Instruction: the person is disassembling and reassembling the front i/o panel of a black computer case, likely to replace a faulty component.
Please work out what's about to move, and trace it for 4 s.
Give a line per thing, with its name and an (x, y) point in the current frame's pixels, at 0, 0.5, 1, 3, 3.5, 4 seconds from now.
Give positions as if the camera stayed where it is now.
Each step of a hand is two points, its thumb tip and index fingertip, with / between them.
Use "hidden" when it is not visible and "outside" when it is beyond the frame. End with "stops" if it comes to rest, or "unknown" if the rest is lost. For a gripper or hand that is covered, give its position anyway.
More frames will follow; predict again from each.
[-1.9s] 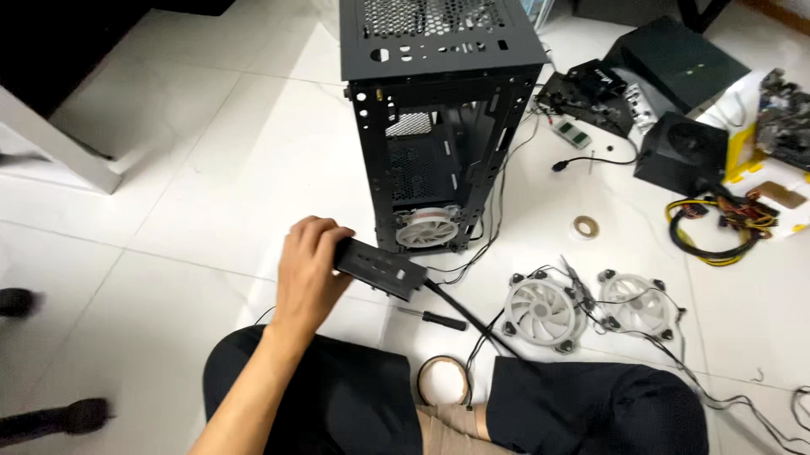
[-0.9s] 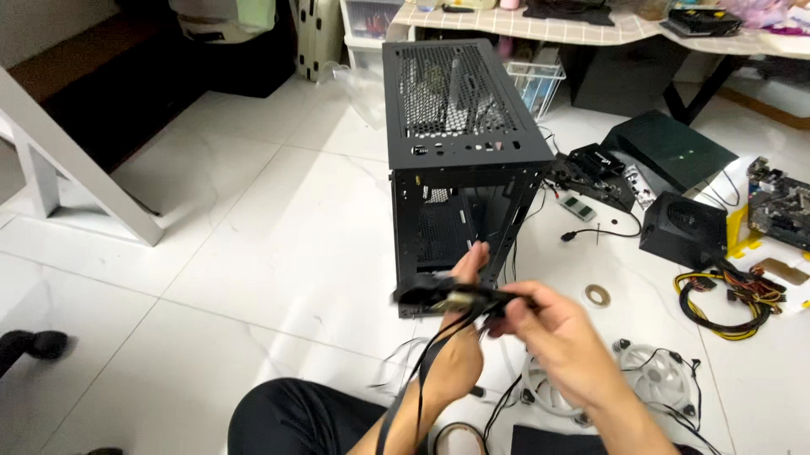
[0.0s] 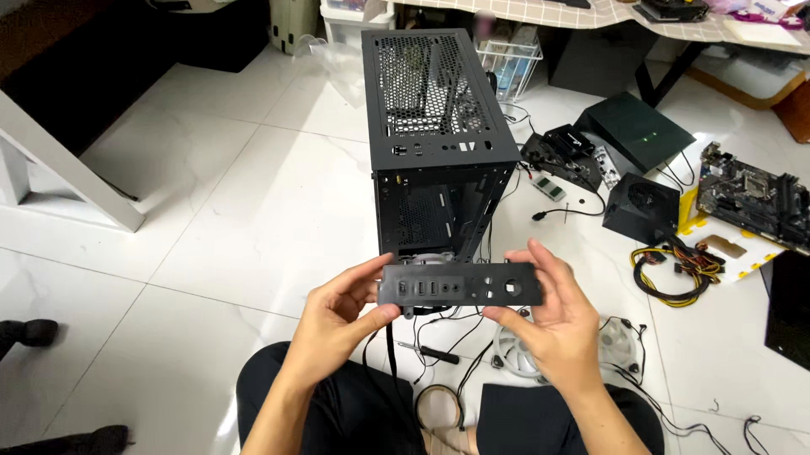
black front I/O panel with attached cables: (461, 284) (442, 243) (454, 273) hidden (305, 291) (320, 290)
small black plastic button piece: hidden hidden hidden (471, 229) (461, 206) (439, 151)
left hand: (396, 312)/(392, 258) (377, 264)/(374, 224) (414, 275)/(436, 268) unknown
right hand: (491, 316)/(531, 243) (491, 264)/(502, 219) (504, 225)/(463, 205) (472, 231)/(481, 226) (537, 91)/(539, 70) (441, 140)/(437, 135)

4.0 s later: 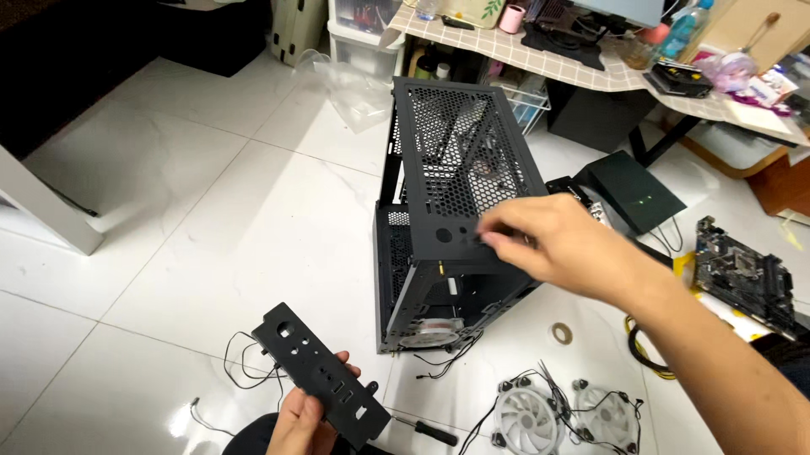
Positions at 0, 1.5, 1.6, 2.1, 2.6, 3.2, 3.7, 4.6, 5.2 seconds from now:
black front I/O panel with attached cables: (321, 375) (323, 345) (301, 348) (327, 335) (334, 342) (339, 369) (374, 416) (387, 446) (443, 446)
thin black wire with white push switch: (495, 250) (495, 250) (495, 250) (495, 250) (498, 294) (563, 332) outside outside (540, 446)
thin black wire with small LED: hidden hidden hidden (498, 274) (512, 280) (585, 310) outside outside hidden
small black plastic button piece: (481, 236) (531, 228) (516, 269) (478, 373) stops
left hand: (313, 398)/(346, 360) (322, 362)/(343, 328) (305, 359)/(321, 329) (326, 353)/(327, 313) (314, 361)/(347, 320) (322, 394)/(351, 346) (375, 430)/(393, 408) outside/(404, 431) outside/(461, 443)
right hand: (498, 240)/(492, 230) (545, 232)/(538, 227) (559, 297)/(554, 289) (493, 334)/(492, 330) (505, 301)/(499, 305) (586, 343)/(560, 328) outside outside outside

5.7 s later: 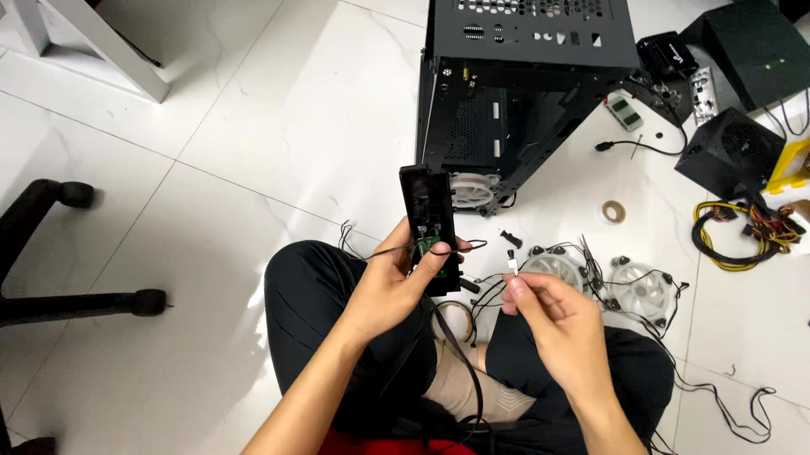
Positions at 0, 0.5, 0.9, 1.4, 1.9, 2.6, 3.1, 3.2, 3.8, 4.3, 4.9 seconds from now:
black front I/O panel with attached cables: (429, 230) (465, 239) (487, 250) (503, 253) (515, 257) (531, 329) (538, 328) (540, 322) (482, 256) (483, 254) (460, 255)
thin black wire with white push switch: (515, 272) (517, 277) (523, 278) (513, 275) (519, 280) hidden hidden hidden (521, 289) (519, 280) (575, 250)
left hand: (444, 247)/(451, 226) (473, 261)/(475, 216) (496, 282)/(493, 220) (507, 287)/(507, 221) (510, 286)/(521, 236) (522, 330)/(548, 281) (515, 330)/(556, 276) (518, 331)/(552, 272) (480, 265)/(488, 256) (473, 266)/(480, 246) (402, 204)/(434, 248)
right hand: (513, 288)/(506, 275) (519, 295)/(514, 285) (527, 289)/(522, 286) (521, 279)/(524, 284) (529, 290)/(526, 294) (531, 344)/(536, 330) (528, 354)/(542, 331) (533, 350)/(543, 330) (520, 302)/(520, 292) (522, 292)/(521, 283) (523, 305)/(534, 228)

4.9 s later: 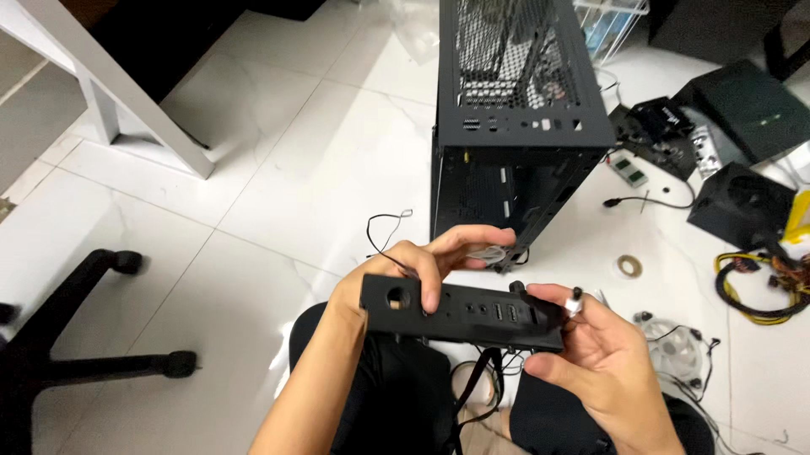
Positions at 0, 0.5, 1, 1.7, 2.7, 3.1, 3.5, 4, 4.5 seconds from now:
black front I/O panel with attached cables: (462, 315) (499, 253) (495, 291) (521, 228) (527, 253) (505, 266) (489, 248) (501, 256) (515, 268)
thin black wire with white push switch: (572, 307) (627, 249) (624, 282) (628, 233) (638, 262) (648, 290) (607, 300) (493, 297) (493, 297)
left hand: (406, 273)/(436, 309) (413, 310)/(404, 256) (466, 322)/(464, 251) (495, 259)/(465, 208) (501, 288)/(473, 227) (473, 289)/(450, 250) (455, 238)/(459, 242) (465, 256)/(484, 274) (473, 279)/(489, 268)
right hand: (527, 361)/(533, 287) (551, 308)/(578, 239) (548, 343)/(575, 269) (577, 261)/(601, 202) (583, 288)/(609, 231) (654, 292)/(625, 242) (588, 304)/(574, 312) (496, 306)/(495, 304) (498, 306)/(495, 312)

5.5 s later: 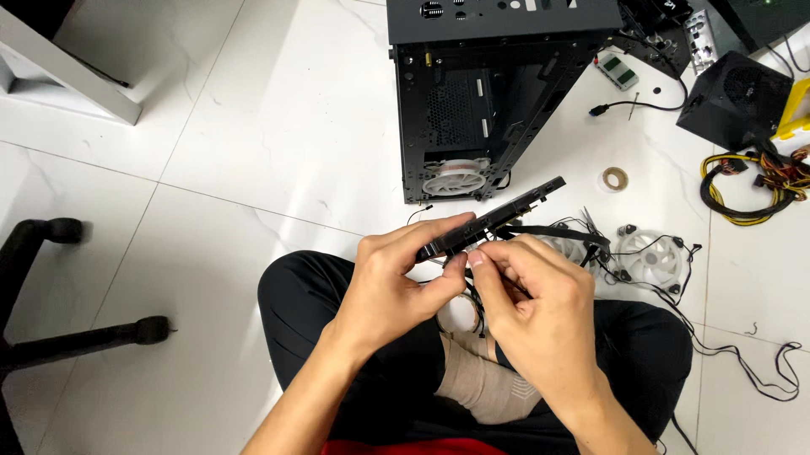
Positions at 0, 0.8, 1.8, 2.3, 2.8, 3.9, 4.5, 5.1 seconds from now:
black front I/O panel with attached cables: (490, 220) (485, 243) (517, 270) (503, 275) (512, 232) (523, 256) (287, 192) hidden
thin black wire with white push switch: (471, 254) (466, 289) hidden hidden (498, 267) (496, 288) (243, 200) hidden
thin black wire with small LED: hidden hidden hidden hidden hidden hidden (507, 210) (440, 237)
left hand: (460, 258)/(469, 216) (468, 287)/(459, 244) (458, 336)/(465, 311) (456, 321)/(452, 310) (485, 271)/(481, 226) (484, 282)/(486, 249) (251, 198)/(274, 164) (50, 454)/(64, 414)
right hand: (481, 256)/(475, 265) (475, 278)/(467, 289) (478, 337)/(489, 327) (493, 327)/(497, 338) (512, 278)/(478, 276) (512, 282)/(529, 236) (537, 228)/(530, 212) (462, 353)/(441, 341)

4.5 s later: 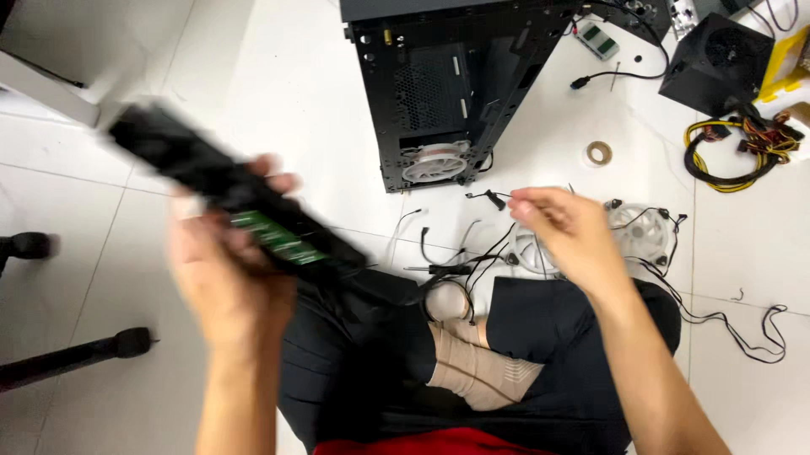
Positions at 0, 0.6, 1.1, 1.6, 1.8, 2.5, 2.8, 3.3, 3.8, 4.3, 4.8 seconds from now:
black front I/O panel with attached cables: (240, 196) hidden hidden outside outside (126, 262) (227, 273) (302, 252) (374, 264) (395, 273) (424, 273)
thin black wire with white push switch: (190, 209) hidden hidden hidden outside (100, 269) (206, 277) (291, 254) (364, 263) (395, 273) (424, 280)
thin black wire with small LED: (487, 195) (422, 226) (384, 245) (352, 316) (357, 300) (492, 224) (436, 206) (396, 215) (379, 262) (416, 273) (451, 278)
left hand: (196, 207)/(224, 165) outside/(41, 440) unknown
right hand: (519, 213)/(511, 196) (450, 346)/(428, 333) (603, 390)/(615, 373) (361, 318)/(353, 321) (377, 297)/(357, 300) (532, 293)/(547, 295) (432, 215)/(438, 198) (402, 219)/(404, 220) (394, 275)/(389, 259) (429, 288)/(423, 276) (457, 289)/(450, 279)

